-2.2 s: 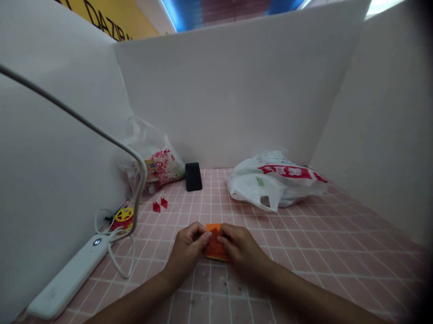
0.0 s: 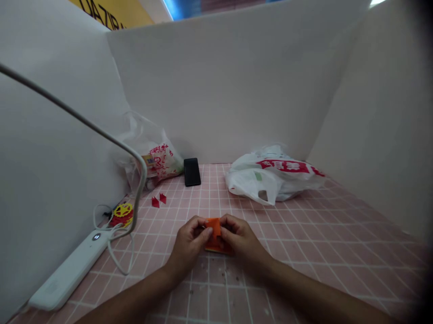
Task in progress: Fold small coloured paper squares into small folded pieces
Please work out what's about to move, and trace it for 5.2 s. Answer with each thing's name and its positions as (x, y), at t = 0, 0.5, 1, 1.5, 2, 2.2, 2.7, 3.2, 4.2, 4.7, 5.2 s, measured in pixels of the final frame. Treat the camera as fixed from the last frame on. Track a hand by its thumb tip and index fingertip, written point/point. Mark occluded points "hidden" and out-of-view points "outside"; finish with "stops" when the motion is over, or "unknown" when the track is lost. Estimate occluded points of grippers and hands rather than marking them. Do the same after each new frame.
small orange folded paper: (213, 234) (213, 231) (213, 234) (212, 230) (212, 229) (211, 230) (212, 223) (211, 228) (213, 233) (214, 235) (213, 236)
left hand: (212, 228)/(211, 230) (211, 232)/(215, 233) (213, 233)/(212, 228) (215, 235)/(214, 223) (211, 229)/(208, 220) (211, 228)/(207, 222) (211, 229)/(206, 226) (211, 229)/(206, 223) (210, 231)/(209, 225) (213, 231)/(209, 227) (210, 232)/(207, 231)
right hand: (215, 229)/(218, 231) (214, 230)/(215, 233) (217, 233)/(216, 237) (216, 233)/(214, 235) (215, 230)/(216, 222) (214, 231)/(215, 229) (216, 231)/(216, 230) (213, 230)/(218, 236) (216, 228)/(219, 227) (215, 230)/(218, 229) (217, 230)/(217, 232)

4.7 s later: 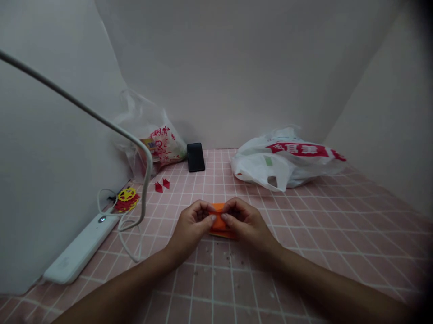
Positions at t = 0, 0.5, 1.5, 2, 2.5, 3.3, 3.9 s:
right hand: (221, 216)/(223, 215) (222, 216)/(222, 217) (224, 217)/(221, 220) (224, 217)/(221, 222) (223, 221)/(218, 226) (216, 216)/(222, 220) (215, 218)/(221, 220)

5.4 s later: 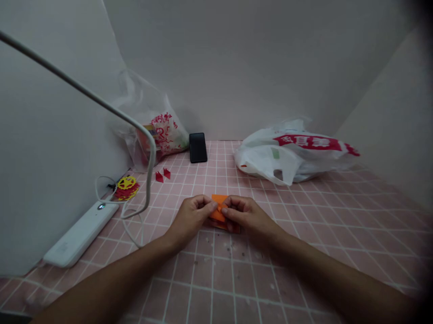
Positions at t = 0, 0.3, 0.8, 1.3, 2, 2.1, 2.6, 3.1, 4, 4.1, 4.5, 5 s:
left hand: (220, 203)/(217, 211) (219, 202)/(216, 211) (222, 206)/(216, 214) (220, 202)/(214, 211) (221, 206)/(216, 213) (221, 207)/(216, 215) (218, 201)/(214, 214) (223, 211)/(217, 211) (221, 207)/(217, 200) stops
right hand: (217, 208)/(223, 214) (218, 209)/(223, 215) (217, 210)/(224, 218) (218, 210)/(223, 218) (218, 210)/(224, 217) (218, 210)/(224, 218) (215, 218)/(222, 222) (220, 207)/(224, 206) (224, 208)/(226, 201) stops

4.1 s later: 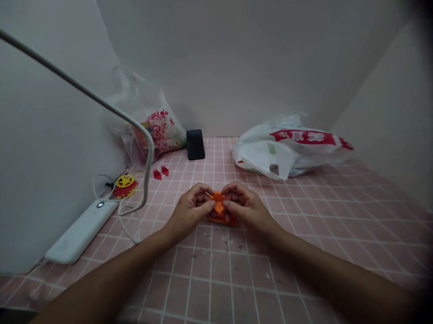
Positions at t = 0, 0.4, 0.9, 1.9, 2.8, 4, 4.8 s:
right hand: (221, 203)/(223, 196) (221, 204)/(222, 197) (221, 204)/(222, 196) (222, 202)/(218, 201) (221, 206)/(220, 202) (220, 206)/(221, 203) (223, 205)/(221, 205)

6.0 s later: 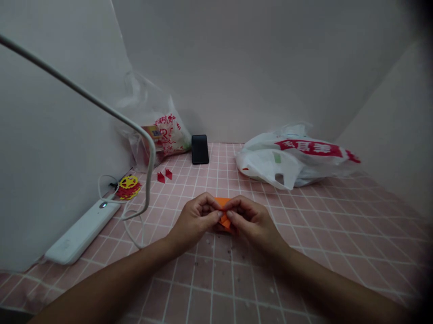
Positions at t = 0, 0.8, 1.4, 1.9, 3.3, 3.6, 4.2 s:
left hand: (226, 213)/(220, 211) (227, 215)/(221, 212) (221, 209)/(220, 208) (226, 211)/(219, 207) (223, 212)/(220, 202) stops

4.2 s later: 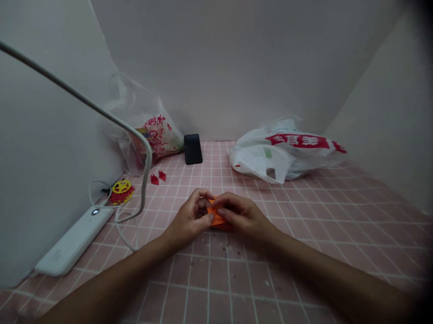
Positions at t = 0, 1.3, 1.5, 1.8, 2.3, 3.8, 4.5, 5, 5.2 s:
left hand: (219, 216)/(214, 202) (216, 210)/(210, 199) (220, 209)/(215, 210) (220, 208)/(212, 211) stops
right hand: (217, 211)/(213, 206) (221, 210)/(220, 213) (222, 207)/(223, 210) (219, 209)/(221, 213) (217, 210)/(220, 214) (217, 210)/(225, 210) stops

